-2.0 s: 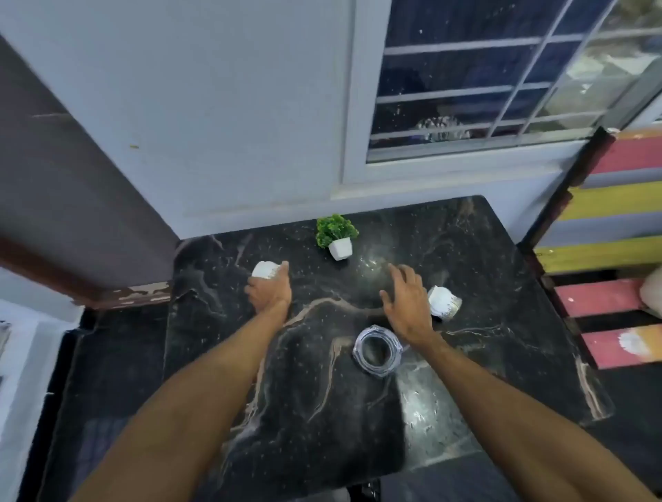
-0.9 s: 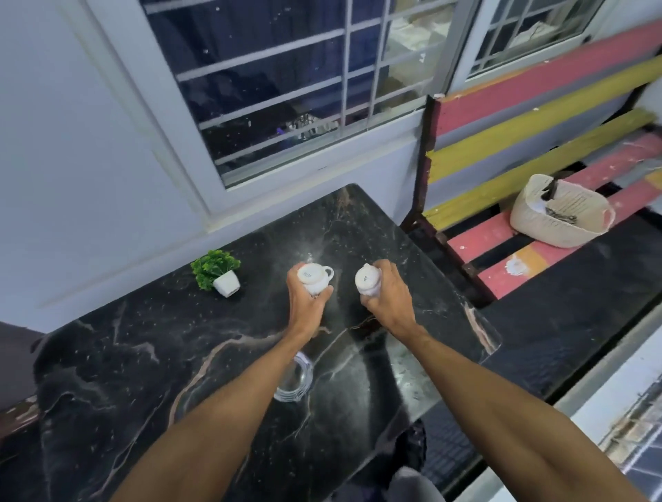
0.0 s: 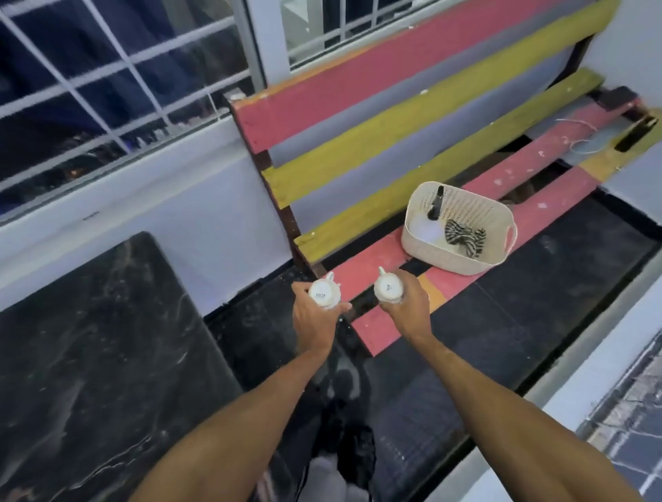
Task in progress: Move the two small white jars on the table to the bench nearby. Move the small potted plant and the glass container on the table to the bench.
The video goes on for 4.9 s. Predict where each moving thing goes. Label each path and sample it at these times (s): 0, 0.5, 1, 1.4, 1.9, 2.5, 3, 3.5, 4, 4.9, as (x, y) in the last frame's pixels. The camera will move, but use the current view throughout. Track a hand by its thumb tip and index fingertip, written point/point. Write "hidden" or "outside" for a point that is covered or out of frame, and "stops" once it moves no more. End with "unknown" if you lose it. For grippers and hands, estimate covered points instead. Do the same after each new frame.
small white cup-like jar: (325, 294) (343, 273) stops
small white cup-like jar: (389, 288) (376, 258) stops
small green plant in white pot: outside outside outside outside outside outside outside outside (89, 362) (378, 317)
round clear glass container: outside outside outside outside outside outside outside outside (164, 386) (414, 301)
left hand: (353, 305)/(314, 291) (364, 279)/(335, 271) (368, 277)/(334, 271) (353, 294)/(313, 281) (121, 420)/(104, 407) outside outside outside (100, 395)/(79, 366) (385, 334)/(376, 316)
right hand: (379, 304)/(390, 277) (372, 267)/(377, 253) (372, 276)/(380, 250) (369, 287)/(379, 260) (200, 392)/(199, 364) outside outside outside (187, 390)/(185, 385) (432, 304)/(430, 300)

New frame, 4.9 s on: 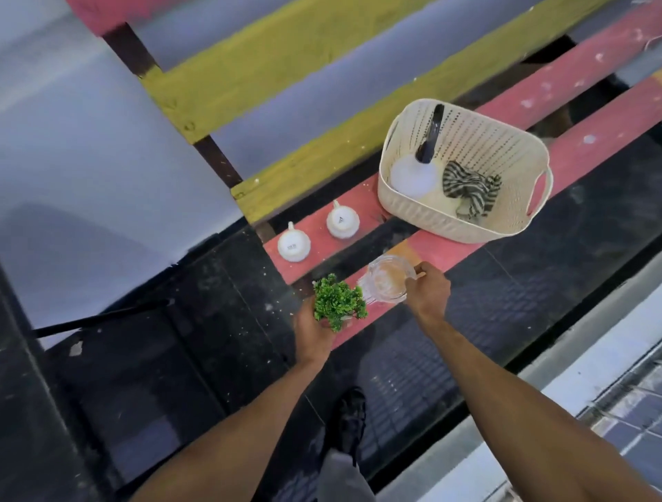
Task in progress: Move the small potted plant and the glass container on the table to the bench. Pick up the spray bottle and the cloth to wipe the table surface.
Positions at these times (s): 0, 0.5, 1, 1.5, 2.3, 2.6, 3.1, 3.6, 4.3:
white spray bottle with black nozzle: (417, 168) (417, 168) (417, 168) (426, 161) (426, 132) (353, 143) outside outside outside
black and white striped cloth: (472, 189) (472, 189) (472, 189) (472, 183) (457, 173) (424, 149) (48, 341) outside outside
left hand: (346, 325)/(333, 301) (346, 332)/(332, 301) (371, 288)/(353, 235) (435, 185)/(408, 135) (437, 116)/(440, 95) (365, 93)/(367, 75) outside outside outside
right hand: (414, 284)/(411, 278) (404, 282)/(416, 272) (475, 274)/(490, 248) (492, 188)/(503, 165) (480, 176)/(469, 156) (453, 157)/(440, 124) outside outside outside

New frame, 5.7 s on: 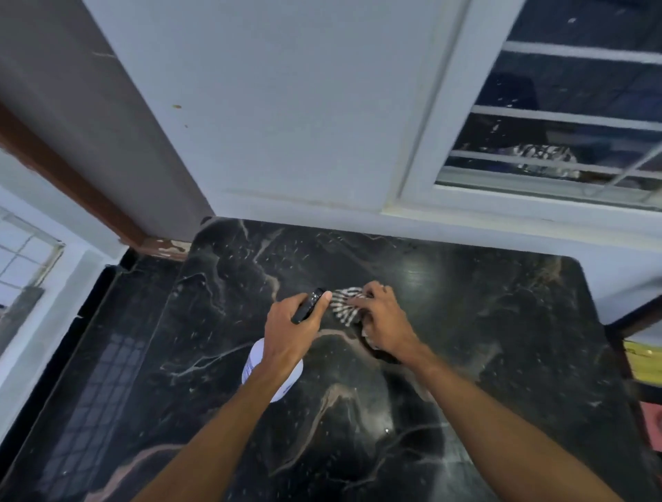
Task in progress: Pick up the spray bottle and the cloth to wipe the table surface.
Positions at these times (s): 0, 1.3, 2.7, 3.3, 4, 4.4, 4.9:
white spray bottle with black nozzle: (277, 357) (431, 367) (144, 357) (123, 371) (312, 390) (286, 354) (222, 335)
black and white striped cloth: (350, 307) (450, 272) (232, 236) (209, 262) (413, 300) (375, 247) (284, 234)
left hand: (327, 292)/(305, 324) (457, 292)/(434, 327) (171, 274)/(179, 294) (156, 284)/(153, 318) (337, 305)/(329, 343) (307, 271)/(302, 306) (245, 257)/(246, 289)
right hand: (369, 317)/(349, 301) (469, 286)/(452, 265) (244, 244)/(235, 230) (224, 271)/(207, 256) (431, 312)/(416, 292) (382, 262)/(375, 243) (297, 245)/(285, 230)

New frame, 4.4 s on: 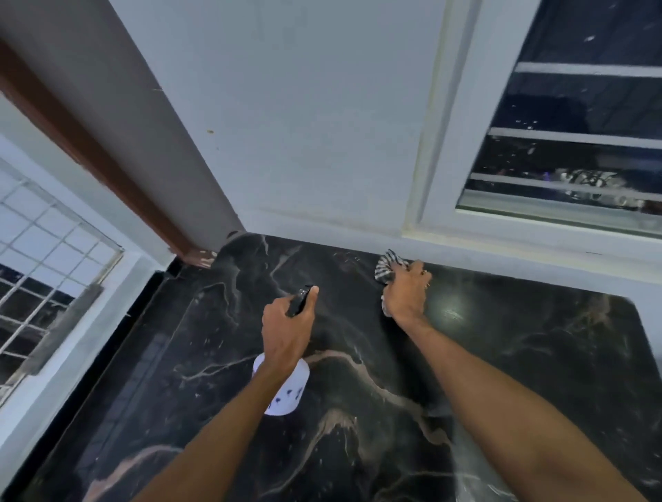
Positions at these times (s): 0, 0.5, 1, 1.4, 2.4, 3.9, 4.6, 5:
white spray bottle with black nozzle: (282, 371) (225, 344) (242, 355) (340, 369) (503, 432) (95, 491) outside outside
black and white striped cloth: (390, 270) (300, 251) (345, 275) (414, 306) (564, 355) (224, 340) (172, 358) (252, 382)
left hand: (312, 288)/(303, 323) (254, 269)/(254, 301) (279, 281)/(274, 313) (383, 297)/(367, 329) (556, 355)/(528, 388) (156, 383)/(136, 428) (97, 408)/(91, 452) (132, 450)/(122, 500)
right hand: (396, 285)/(390, 266) (312, 262)/(302, 247) (356, 295)/(347, 272) (432, 326)/(416, 302) (592, 378)/(563, 349) (242, 348)/(226, 331) (192, 361)/(170, 349) (265, 405)/(252, 379)

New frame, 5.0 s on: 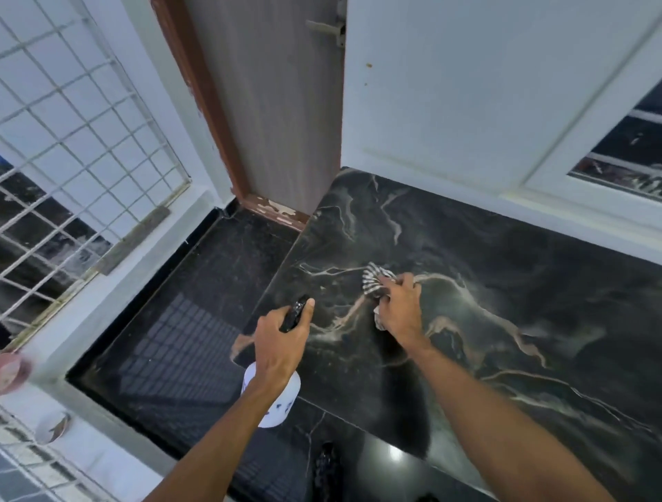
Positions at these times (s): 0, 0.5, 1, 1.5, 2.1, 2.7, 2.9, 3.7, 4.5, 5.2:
white spray bottle with black nozzle: (273, 380) (454, 450) (615, 480) (539, 437) (314, 443) (208, 447) (191, 463) outside (360, 493) (235, 389)
black and white striped cloth: (379, 283) (542, 403) outside (632, 339) (441, 308) (299, 268) (256, 316) (420, 432) (425, 375) (299, 274)
left hand: (310, 300)/(297, 336) (511, 373)/(485, 409) outside/(656, 449) (580, 365)/(567, 397) (353, 349)/(332, 389) (248, 359)/(232, 397) (228, 369)/(210, 412) (389, 414)/(369, 459) (399, 394)/(379, 437) (272, 308)/(264, 342)
right hand: (390, 301)/(377, 281) (571, 429)/(545, 397) outside (641, 364)/(626, 340) (447, 329)/(441, 306) (308, 283)/(299, 265) (269, 325)/(253, 308) (448, 457)/(421, 423) (445, 396)/(424, 367) (317, 283)/(300, 268)

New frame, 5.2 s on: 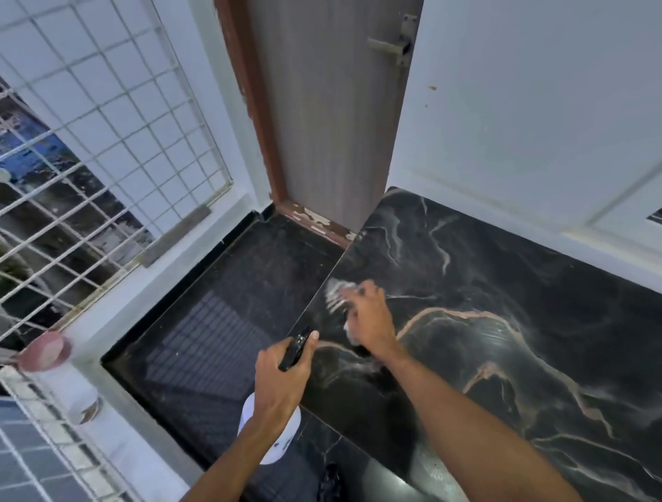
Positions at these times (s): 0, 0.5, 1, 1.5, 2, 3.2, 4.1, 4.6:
white spray bottle with black nozzle: (272, 415) (334, 442) outside outside outside outside outside (516, 426)
black and white striped cloth: (340, 297) (468, 345) outside outside (566, 487) outside outside (537, 374)
left hand: (315, 334)/(303, 368) (389, 370)/(370, 404) (563, 501)/outside outside outside outside outside (560, 356)/(537, 390)
right hand: (359, 309)/(341, 291) (479, 365)/(472, 338) outside outside outside/(574, 472) outside outside (555, 396)/(539, 362)

